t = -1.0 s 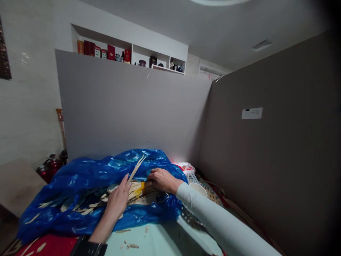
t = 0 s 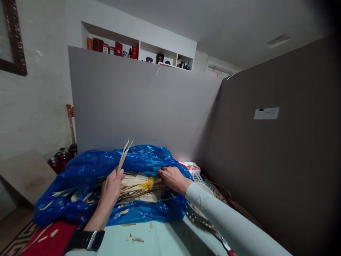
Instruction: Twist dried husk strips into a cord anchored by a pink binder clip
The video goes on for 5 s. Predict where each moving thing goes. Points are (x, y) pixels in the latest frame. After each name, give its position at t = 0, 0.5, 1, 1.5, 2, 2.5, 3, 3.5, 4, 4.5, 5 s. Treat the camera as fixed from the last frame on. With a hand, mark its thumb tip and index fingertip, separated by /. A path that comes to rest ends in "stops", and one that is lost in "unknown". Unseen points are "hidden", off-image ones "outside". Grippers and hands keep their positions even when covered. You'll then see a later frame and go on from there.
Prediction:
narrow dried husk strip: (123, 157) (163, 176) (155, 170) (156, 169) (155, 171) (153, 171) (155, 170) (160, 181) (162, 185) (162, 183) (157, 177)
husk bundle with yellow tie: (142, 186) (127, 193) (141, 192) (141, 191) (140, 190) (142, 192) (142, 192) (139, 193) (138, 194) (134, 194) (136, 194)
left hand: (121, 169)/(123, 167) (146, 190)/(152, 175) (144, 187)/(151, 180) (144, 186)/(152, 179) (142, 188)/(151, 178) (140, 187)/(148, 181) (140, 189)/(150, 182) (143, 193)/(157, 187) (146, 193)/(156, 194) (145, 193)/(156, 194) (141, 189)/(151, 187)
right hand: (163, 176)/(161, 176) (158, 179)/(157, 180) (167, 177)/(167, 178) (167, 174)/(164, 174) (165, 178)/(163, 175) (165, 185)/(161, 178) (165, 176)/(163, 176) (162, 178)/(165, 177) (161, 181)/(161, 179) (161, 186)/(162, 187) (161, 185)/(159, 181)

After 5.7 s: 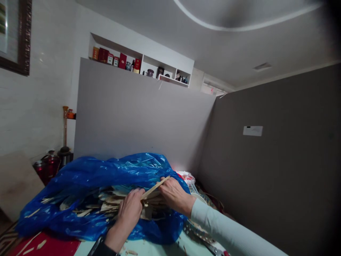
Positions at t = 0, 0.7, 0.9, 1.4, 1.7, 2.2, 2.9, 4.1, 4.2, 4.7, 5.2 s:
narrow dried husk strip: (154, 188) (151, 183) (150, 181) (149, 185) (149, 184) (148, 184) (151, 186) (148, 190) (151, 184) (176, 222) (176, 228)
husk bundle with yellow tie: (131, 202) (131, 202) (131, 201) (133, 202) (134, 202) (134, 202) (133, 202) (139, 204) (139, 204) (135, 202) (135, 204)
left hand: (135, 200)/(144, 191) (134, 199)/(141, 188) (134, 198)/(140, 188) (132, 198)/(140, 188) (133, 200)/(144, 190) (133, 198)/(141, 188) (133, 199)/(142, 189) (131, 198)/(139, 193) (133, 195)/(140, 189) (156, 219)/(166, 207) (158, 223)/(164, 213)
right hand: (163, 192)/(161, 193) (154, 192)/(154, 190) (156, 187)/(154, 186) (162, 182)/(159, 183) (159, 183)/(158, 184) (157, 190)/(157, 191) (167, 189)/(163, 187) (175, 199)/(172, 202) (176, 198)/(171, 202) (165, 197)/(165, 190) (165, 200)/(165, 197)

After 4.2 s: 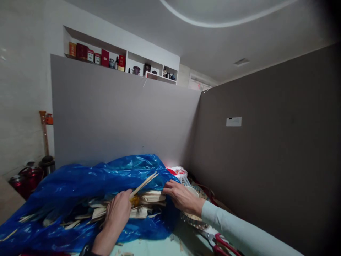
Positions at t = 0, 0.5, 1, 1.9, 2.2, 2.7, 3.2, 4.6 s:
narrow dried husk strip: (143, 184) (171, 216) (171, 222) (164, 209) (160, 206) (158, 206) (158, 208) (158, 203)
left hand: (125, 198)/(132, 191) (151, 218)/(160, 204) (154, 220)/(159, 210) (145, 215)/(151, 199) (143, 214)/(146, 197) (141, 213)/(144, 197) (140, 212)/(144, 198) (137, 212)/(141, 197)
right hand: (169, 194)/(165, 198) (159, 194)/(159, 187) (159, 197)/(158, 194) (164, 187)/(160, 187) (166, 191)/(162, 191) (163, 191)/(163, 191) (157, 195)/(161, 197) (188, 176)/(187, 179)

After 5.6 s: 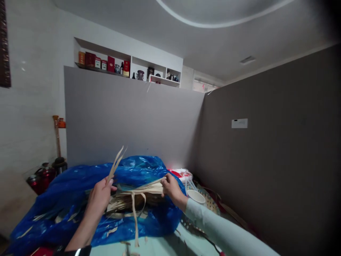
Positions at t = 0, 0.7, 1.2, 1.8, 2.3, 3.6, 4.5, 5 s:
narrow dried husk strip: (115, 164) (144, 176) (130, 167) (125, 169) (126, 167) (128, 169) (136, 179) (133, 180)
split corn husk leaf: (148, 187) (150, 182) (133, 167) (130, 176) (137, 184) (145, 187) (144, 190) (138, 189)
long wide corn husk leaf: (149, 191) (152, 189) (121, 225) stops
left hand: (112, 179)/(116, 177) (129, 193)/(140, 181) (124, 177)/(126, 180) (129, 181)/(127, 186) (135, 184)/(132, 187) (142, 188)/(138, 190) (149, 202)/(152, 195) (142, 204)/(146, 198)
right hand: (160, 179)/(162, 180) (162, 176)/(162, 179) (154, 181)/(152, 179) (143, 178)/(141, 185) (133, 192)/(135, 194) (143, 186)/(140, 183) (145, 190)/(140, 185) (147, 202)/(144, 198)

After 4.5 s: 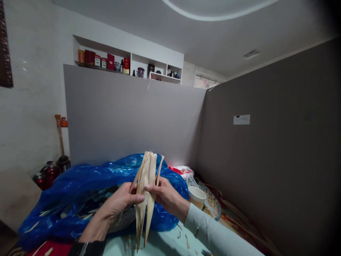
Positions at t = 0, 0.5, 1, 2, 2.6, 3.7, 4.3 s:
narrow dried husk strip: (137, 176) (134, 177) (104, 168) (143, 177) (155, 184) hidden hidden
split corn husk leaf: (145, 186) (139, 185) (114, 176) (149, 181) hidden hidden hidden
long wide corn husk leaf: (123, 222) (123, 222) (123, 222) (136, 204) (166, 200) outside outside
left hand: (150, 198)/(153, 191) (143, 200)/(147, 194) (96, 188)/(98, 187) (131, 195)/(133, 196) (148, 196)/(146, 195) (180, 237)/(185, 237) outside
right hand: (146, 186)/(141, 182) (148, 198)/(145, 194) unknown

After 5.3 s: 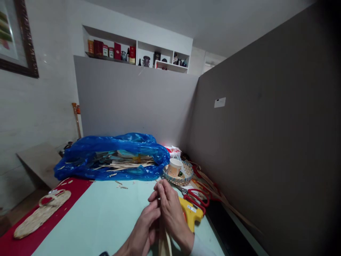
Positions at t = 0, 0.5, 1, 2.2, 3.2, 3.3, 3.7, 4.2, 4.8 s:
long wide corn husk leaf: (164, 235) (156, 225) (169, 207) (174, 206) (136, 180) (132, 178) (133, 198) (146, 216) (147, 220)
left hand: (166, 208)/(170, 195) (168, 199)/(165, 210) unknown
right hand: (159, 183)/(155, 193) (164, 178)/(163, 187) (171, 173)/(172, 179) (186, 169)/(186, 171) (163, 176)/(160, 172) (158, 180)/(155, 175) (140, 202)/(137, 197) (145, 200)/(149, 205) (146, 205)/(147, 206)

